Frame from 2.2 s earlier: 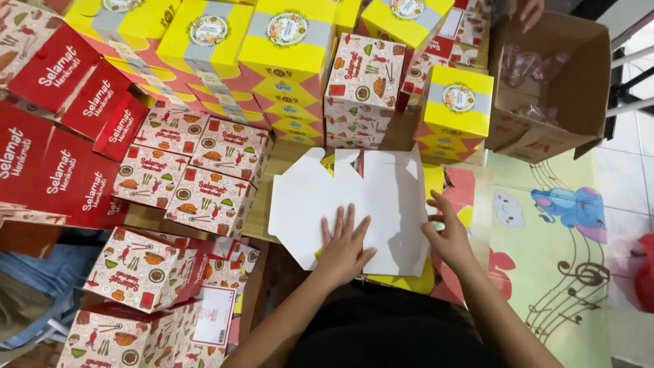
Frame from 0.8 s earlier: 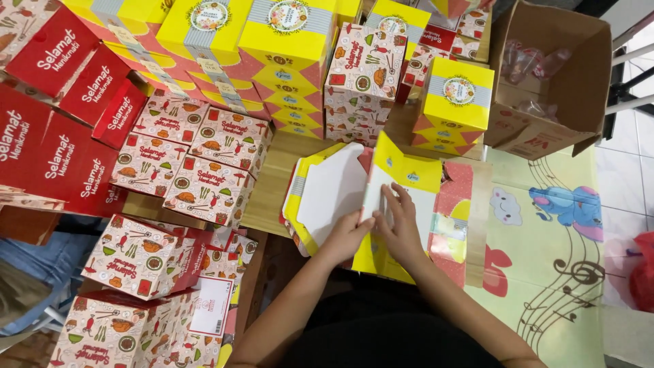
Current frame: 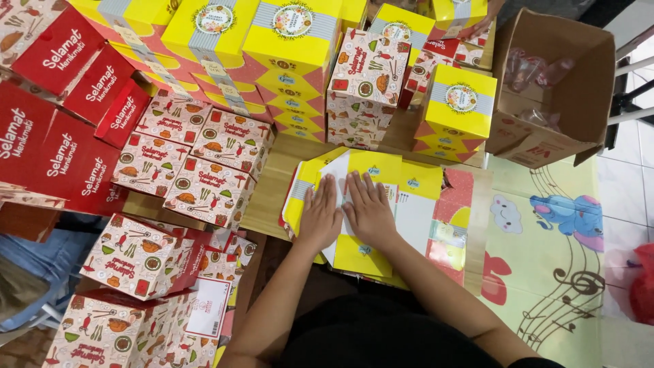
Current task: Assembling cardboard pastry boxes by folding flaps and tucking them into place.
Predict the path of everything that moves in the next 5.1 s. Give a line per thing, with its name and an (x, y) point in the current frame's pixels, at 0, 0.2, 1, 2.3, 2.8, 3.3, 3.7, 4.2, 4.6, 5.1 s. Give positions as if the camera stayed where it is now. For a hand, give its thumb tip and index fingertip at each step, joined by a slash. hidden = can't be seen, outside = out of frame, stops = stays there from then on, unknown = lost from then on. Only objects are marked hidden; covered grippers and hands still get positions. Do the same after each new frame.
yellow and pink pastry box: (353, 213) (353, 212) (352, 214) (368, 208) (377, 203) (378, 205) (366, 194) (317, 176) stops
left hand: (337, 208)/(332, 181) (340, 181)/(340, 154) (334, 261)/(328, 225) (366, 196)/(352, 169) (359, 190)/(354, 187) (355, 179)/(354, 157) (314, 190)/(314, 178) (216, 164)/(212, 154) (258, 165)/(251, 151) (332, 226)/(343, 210)
right hand: (345, 205)/(347, 180) (347, 203)/(349, 177) (341, 214)/(333, 201) (370, 287)/(365, 227) (383, 238)/(385, 216) (367, 227)/(389, 189) (382, 225)/(395, 190) (393, 232)/(372, 222) (389, 223)/(370, 212) (387, 207)/(387, 193)

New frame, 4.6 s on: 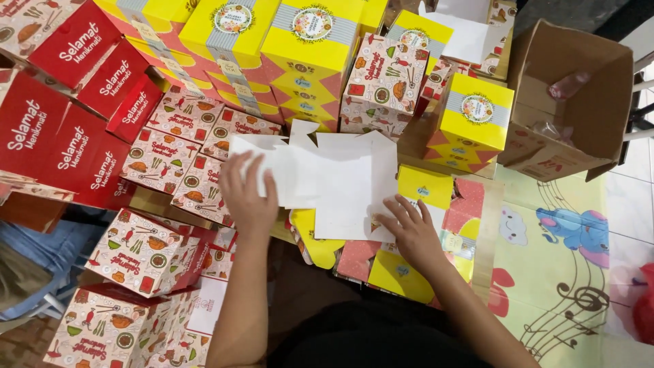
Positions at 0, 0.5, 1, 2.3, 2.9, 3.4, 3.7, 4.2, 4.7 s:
left hand: (269, 170)/(264, 156) (339, 233)/(351, 217) (391, 210)/(369, 180) (349, 165)/(326, 147) (353, 181)/(359, 160) (367, 171)/(359, 157) (359, 213)/(361, 181) (349, 207)/(354, 205) (346, 200)/(354, 200)
right hand: (397, 232)/(378, 221) (396, 216)/(396, 202) (385, 211)/(405, 174) (370, 195)/(386, 172) (370, 195)/(372, 174) (387, 203)/(409, 175) (400, 221)/(399, 214) (382, 207)/(379, 207) (377, 203)/(376, 204)

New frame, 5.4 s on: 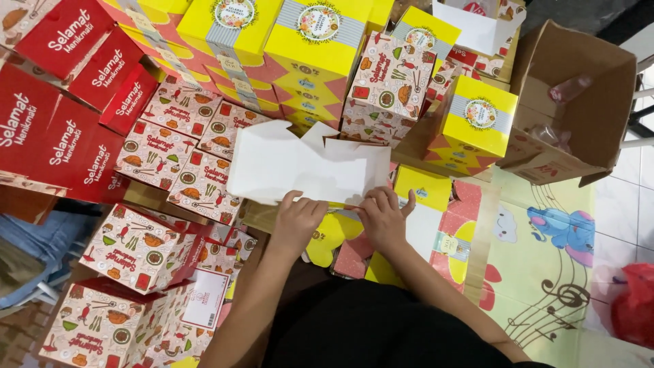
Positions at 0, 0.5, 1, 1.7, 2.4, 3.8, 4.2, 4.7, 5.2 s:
yellow and pink pastry box: (315, 169) (317, 170) (321, 167) (323, 166) (326, 174) (328, 176) (353, 174) (360, 173) (361, 172)
left hand: (322, 210)/(327, 204) (356, 230)/(330, 205) (341, 209)/(344, 204) (342, 201)/(344, 199) (343, 221)/(351, 219) (330, 234)/(340, 232) (336, 211)/(346, 198) (342, 202)/(353, 202) (341, 198)/(349, 202)
right hand: (357, 204)/(359, 203) (357, 205)/(362, 207) (356, 204)/(362, 206) (358, 205)/(361, 204) (381, 206)/(385, 189) (360, 259)/(356, 230) (364, 231)/(366, 228) (370, 211)/(373, 212) (373, 205)/(376, 210)

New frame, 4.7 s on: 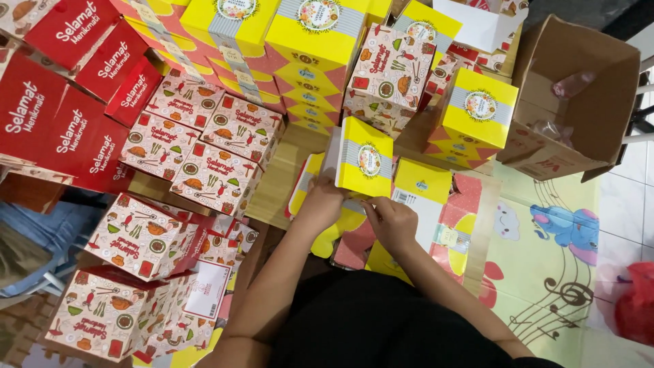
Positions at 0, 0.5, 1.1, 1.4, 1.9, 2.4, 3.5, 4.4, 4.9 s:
yellow and pink pastry box: (358, 166) (359, 165) (354, 166) (353, 168) (357, 165) (360, 166) (350, 183) stops
left hand: (340, 195)/(351, 195) (340, 191)/(348, 195) (327, 200)/(339, 195) (309, 211)/(317, 209) (346, 194)/(342, 193) (348, 193)/(353, 194) (314, 186)/(318, 178) (304, 196)/(315, 168) (322, 191)/(318, 161)
right hand: (368, 203)/(371, 203) (371, 197)/(374, 201) (364, 199)/(365, 206) (366, 198)/(365, 205) (364, 199)/(363, 210) (364, 200)/(362, 201) (366, 207)/(388, 186) (398, 179)/(388, 163) (385, 189)/(383, 169)

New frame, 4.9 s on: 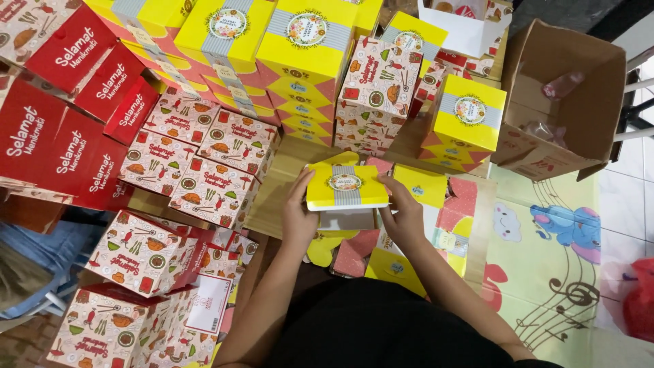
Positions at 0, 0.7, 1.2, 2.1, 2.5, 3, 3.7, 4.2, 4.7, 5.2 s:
yellow and pink pastry box: (345, 194) (349, 180) (349, 177) (348, 175) (348, 175) (347, 177) (399, 191) (487, 104) stops
left hand: (318, 199)/(314, 169) (321, 188)/(314, 153) (312, 196)/(316, 161) (319, 201)/(317, 193) (320, 202)/(321, 196) (318, 204)/(319, 197) (331, 210)/(338, 194) (341, 211)/(344, 198) (330, 205)/(306, 180) (330, 198)/(308, 178)
right hand: (381, 195)/(379, 175) (378, 189)/(382, 164) (378, 193)/(378, 163) (381, 197)/(379, 193) (381, 197)/(378, 194) (378, 198)/(378, 196) (424, 212)/(439, 167) (498, 145)/(515, 141) (457, 206)/(485, 199) (458, 201)/(483, 190)

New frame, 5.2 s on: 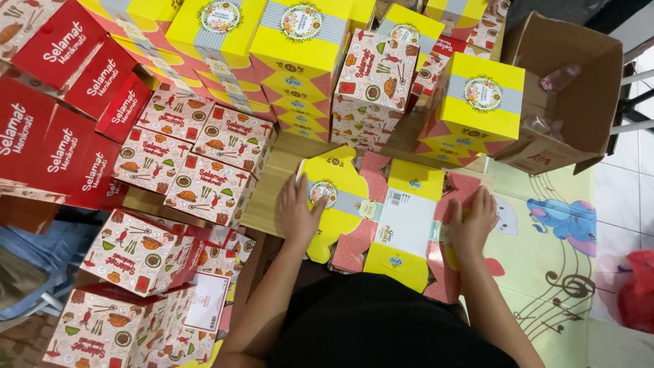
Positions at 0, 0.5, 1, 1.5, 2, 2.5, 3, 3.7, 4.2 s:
flat yellow and pink box blank: (386, 215) (388, 217) (386, 212) (386, 217) (353, 195) (337, 202) (325, 202) (334, 200) (325, 202)
left hand: (327, 196)/(304, 175) (317, 191)/(294, 171) (291, 190)/(279, 171) (295, 192)/(288, 176) (244, 200)/(245, 193) (254, 204)/(257, 188) (214, 198)/(170, 200) (252, 194)/(217, 172) (358, 213)/(353, 191)
right hand: (455, 198)/(480, 186) (481, 210)/(481, 204) (507, 206)/(515, 203) (498, 211)/(506, 207) (466, 236)/(469, 234) (413, 224)/(424, 200) (406, 223)/(413, 205) (414, 221)/(421, 206) (379, 223)/(379, 203)

